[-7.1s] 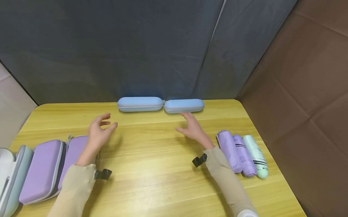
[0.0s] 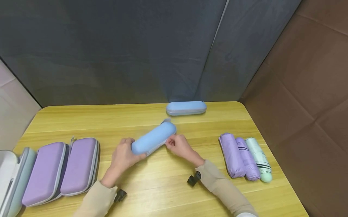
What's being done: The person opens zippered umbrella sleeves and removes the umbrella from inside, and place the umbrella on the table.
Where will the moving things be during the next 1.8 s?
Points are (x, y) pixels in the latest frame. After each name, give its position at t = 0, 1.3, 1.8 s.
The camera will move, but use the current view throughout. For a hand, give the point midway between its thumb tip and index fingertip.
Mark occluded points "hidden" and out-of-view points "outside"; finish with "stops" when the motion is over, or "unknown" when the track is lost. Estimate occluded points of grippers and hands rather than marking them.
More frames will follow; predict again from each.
larger light blue zippered umbrella case: (154, 139) (149, 146) (150, 147)
left hand: (133, 147) (133, 149) (145, 126)
right hand: (160, 144) (154, 153) (155, 153)

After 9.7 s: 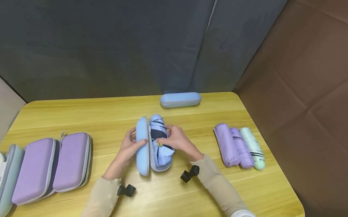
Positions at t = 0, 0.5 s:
blue folded umbrella with black pattern: (161, 140) (168, 136)
right hand: (154, 133) (161, 129)

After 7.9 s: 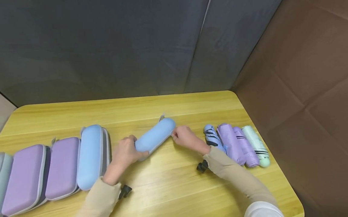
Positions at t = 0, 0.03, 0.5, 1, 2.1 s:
smaller light blue zippered umbrella case: (156, 137) (156, 137) (152, 142) (153, 143) (159, 144)

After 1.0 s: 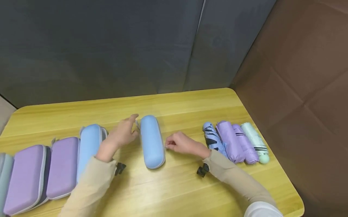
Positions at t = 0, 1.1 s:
right hand: (160, 147) (176, 153)

